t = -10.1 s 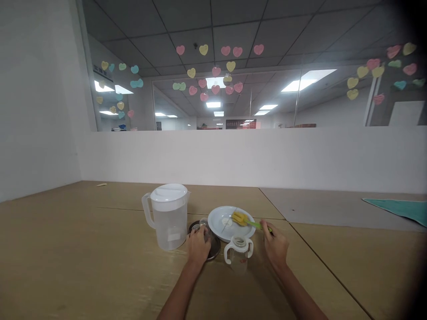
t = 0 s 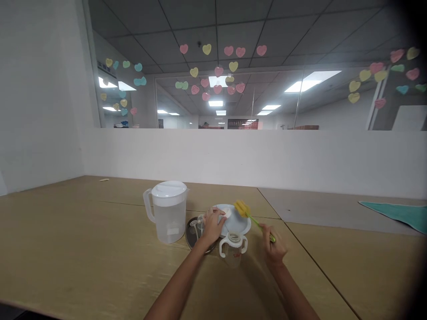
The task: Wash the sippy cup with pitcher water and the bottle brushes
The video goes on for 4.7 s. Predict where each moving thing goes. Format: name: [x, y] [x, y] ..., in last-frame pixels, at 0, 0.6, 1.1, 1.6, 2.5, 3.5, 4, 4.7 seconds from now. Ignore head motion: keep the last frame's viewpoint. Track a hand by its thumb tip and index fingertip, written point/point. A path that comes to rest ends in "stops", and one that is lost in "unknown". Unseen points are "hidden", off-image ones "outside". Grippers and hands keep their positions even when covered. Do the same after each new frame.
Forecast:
yellow sponge brush with green handle: [254, 220] [249, 230] [243, 233] [248, 231] [242, 229] [252, 233] [256, 231] [254, 236]
clear sippy cup with white handles: [233, 250] [233, 250] [233, 250] [233, 250] [245, 255] [211, 229] [212, 224] [228, 242]
white screw ring: [226, 213] [199, 223] [205, 233] [209, 237] stops
left hand: [225, 216]/[225, 214] [199, 228]/[201, 216] [208, 236]/[204, 230] [218, 238]/[217, 225] [252, 271]/[251, 250] [210, 233]/[219, 221] [209, 224]/[222, 217] [233, 254]/[222, 225]
right hand: [264, 226]/[258, 224] [266, 228]/[260, 227] [258, 231]/[254, 229] [263, 227]/[256, 226] [267, 222]/[259, 224] [266, 215]/[260, 222] [271, 215]/[264, 220] [260, 235]/[258, 234]

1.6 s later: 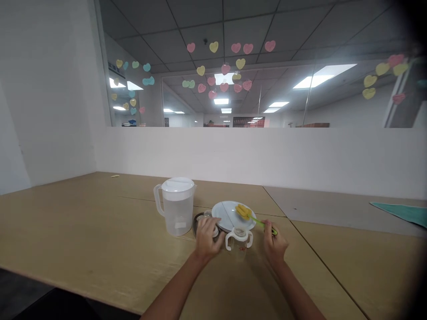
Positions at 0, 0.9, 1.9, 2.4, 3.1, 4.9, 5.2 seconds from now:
yellow sponge brush with green handle: [256, 220] [246, 216] [265, 221] [271, 220] [261, 228] [248, 225] [248, 225]
clear sippy cup with white handles: [239, 244] [250, 249] [217, 224] [218, 219] [233, 236] hidden hidden
left hand: [224, 231]/[223, 220] [257, 263]/[256, 244] [216, 227]/[225, 216] [215, 219]/[228, 212] [238, 248]/[228, 220] unknown
right hand: [268, 223]/[262, 222] [272, 218]/[264, 220] [271, 212]/[266, 218] [276, 211]/[269, 217] [265, 231]/[263, 231] unknown

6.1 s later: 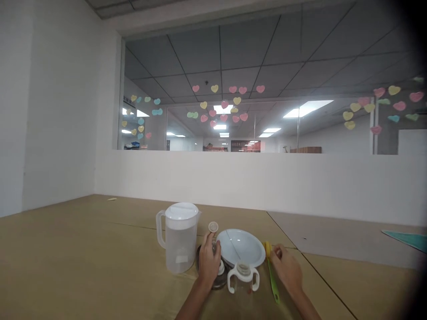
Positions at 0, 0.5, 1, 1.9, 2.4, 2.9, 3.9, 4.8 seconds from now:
clear spout with weighted straw: [213, 230] [231, 245] [231, 253] stops
thin wire straw brush: [234, 246] [238, 243] [244, 220] [248, 238] [248, 240] [245, 242] [238, 248] [237, 249]
left hand: [217, 241]/[218, 233] [233, 249]/[238, 245] [234, 254]/[234, 254] [234, 253]/[238, 253] [234, 253]/[237, 253] [235, 254]/[238, 252] [234, 252]/[238, 251] [233, 251]/[236, 249]
right hand: [273, 250]/[272, 254] [240, 253]/[235, 256] [240, 231]/[240, 223] [243, 244]/[241, 244] [242, 248]/[240, 249] stops

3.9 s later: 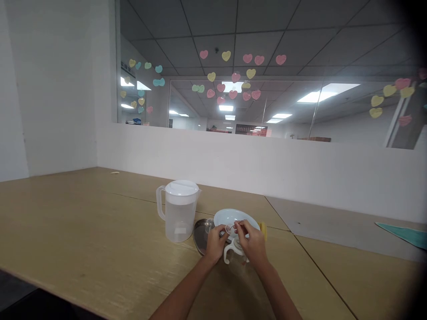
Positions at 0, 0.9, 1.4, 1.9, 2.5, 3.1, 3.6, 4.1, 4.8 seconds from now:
right hand: [237, 225]/[235, 228] [235, 226]/[235, 229] [231, 228]/[231, 229] [232, 232]/[228, 228] stops

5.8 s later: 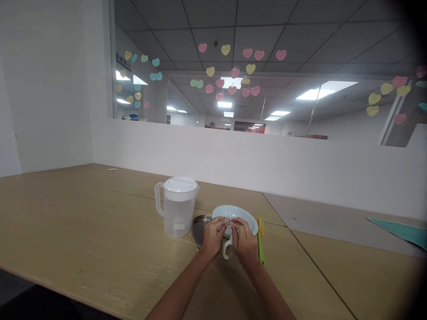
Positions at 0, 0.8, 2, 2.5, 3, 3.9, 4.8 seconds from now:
clear spout with weighted straw: [227, 223] [226, 224] [226, 222] [226, 223] [223, 225] [233, 221] [237, 219]
thin wire straw brush: [230, 224] [230, 224] [230, 222] [231, 222] [244, 217] [249, 223] [252, 223]
left hand: [229, 223]/[234, 220] [228, 223]/[234, 221] [228, 223]/[233, 221] [227, 223]/[232, 221] [225, 224]/[229, 223] [236, 218]/[233, 221] [241, 222]/[242, 220]
right hand: [234, 227]/[231, 224] [231, 227]/[227, 223] [232, 226]/[227, 223] [233, 226]/[229, 223] [250, 218]/[249, 218] [261, 224]/[259, 224] [267, 229]/[265, 228]

